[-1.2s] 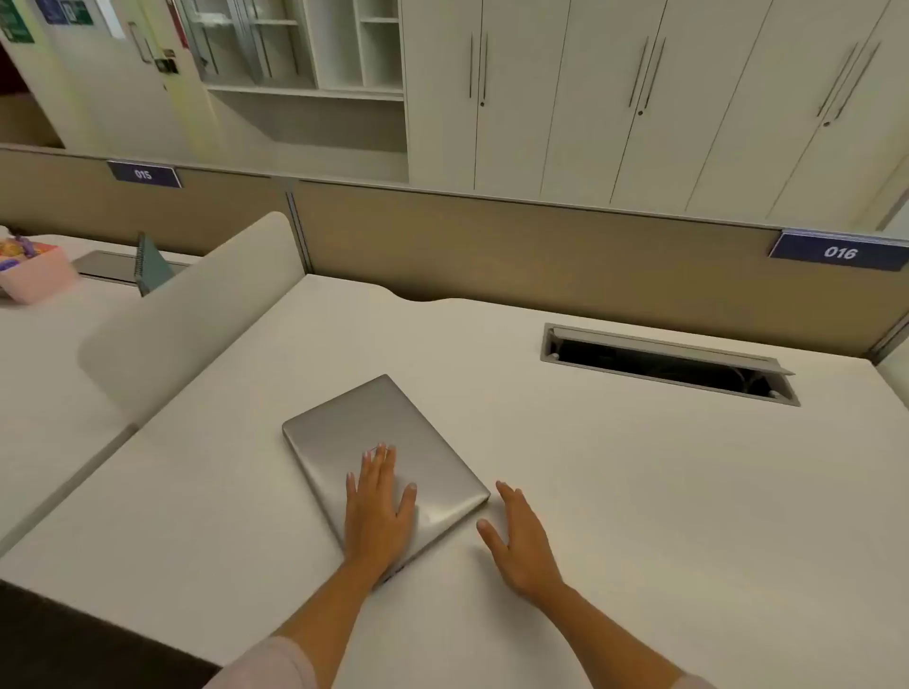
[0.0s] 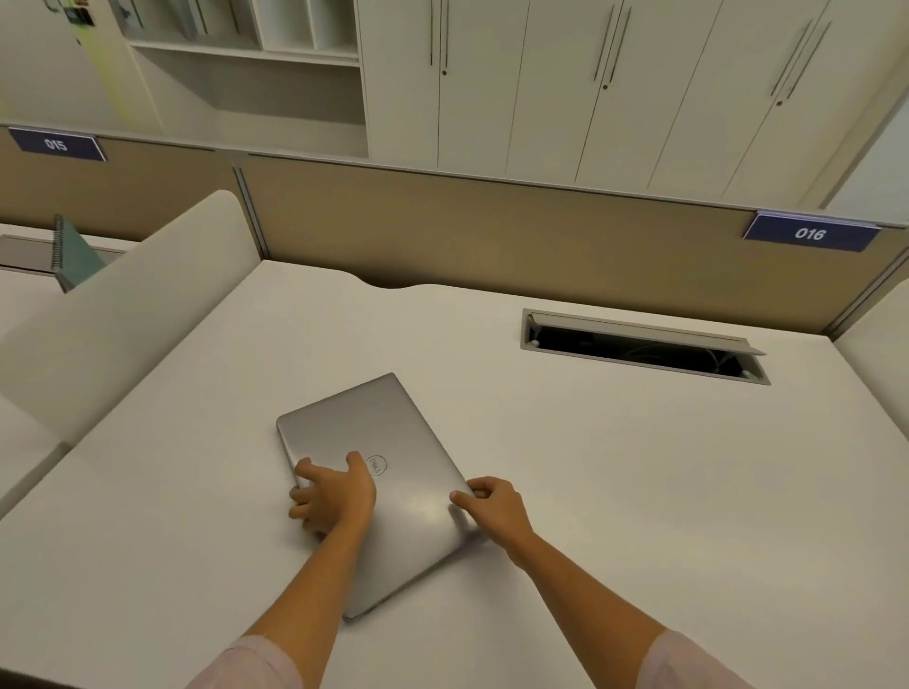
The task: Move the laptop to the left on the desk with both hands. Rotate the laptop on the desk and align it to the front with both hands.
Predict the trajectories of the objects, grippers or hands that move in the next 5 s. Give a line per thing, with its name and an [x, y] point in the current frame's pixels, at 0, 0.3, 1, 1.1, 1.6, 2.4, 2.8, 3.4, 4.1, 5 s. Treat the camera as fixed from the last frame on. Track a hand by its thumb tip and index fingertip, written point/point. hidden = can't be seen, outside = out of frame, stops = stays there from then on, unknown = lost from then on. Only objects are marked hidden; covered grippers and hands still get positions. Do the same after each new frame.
silver Dell laptop: [378, 469] [422, 466] [465, 462] [463, 462] [463, 461] [467, 469] [503, 480] [537, 480] [543, 481] [540, 457]
left hand: [352, 459]/[313, 469] [398, 446]/[361, 448] [444, 441]/[409, 421] [435, 450]/[402, 426] [418, 521]/[389, 516] [391, 522]/[371, 560] [408, 501]/[385, 536] [453, 434]/[423, 448] [536, 594]/[495, 515] [492, 525]/[488, 471]
right hand: [452, 496]/[462, 492] [497, 511]/[519, 527] [530, 493]/[539, 506] [533, 466]/[541, 473] [514, 413]/[530, 379] [509, 409]/[528, 394] [574, 440]/[590, 434] [631, 497]/[655, 510] [576, 562]/[571, 478] [544, 524]/[566, 477]

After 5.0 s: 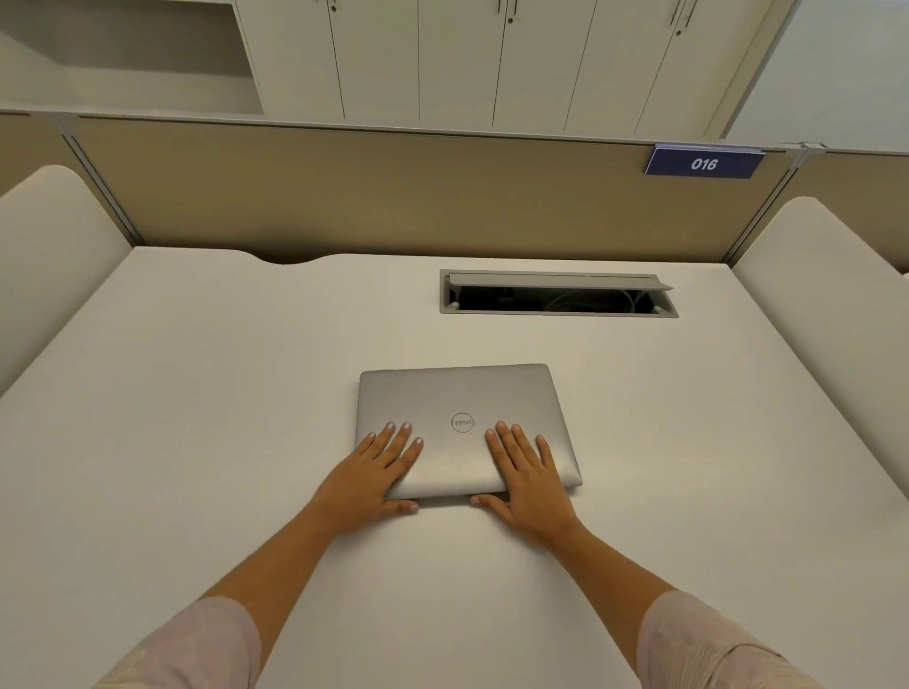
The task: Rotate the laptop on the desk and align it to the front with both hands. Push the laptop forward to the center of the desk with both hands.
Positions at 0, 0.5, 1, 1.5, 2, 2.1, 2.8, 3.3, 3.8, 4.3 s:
silver Dell laptop: [462, 423] [463, 417] [462, 418] [482, 429] stops
left hand: [419, 501]/[413, 446] [417, 489]/[407, 422] [390, 424]/[342, 422] [424, 445]/[384, 427] [455, 483]/[421, 436] [455, 489]/[429, 447] [452, 483]/[433, 448] [461, 522]/[442, 467] [467, 570]/[456, 512] [469, 567]/[460, 509]
right hand: [471, 491]/[492, 438] [475, 485]/[492, 433] [523, 460]/[562, 430] [537, 463]/[571, 442] [508, 490]/[520, 446] [503, 502]/[507, 457] [512, 489]/[504, 450] [498, 529]/[507, 479] [491, 581]/[506, 519] [493, 581]/[507, 518]

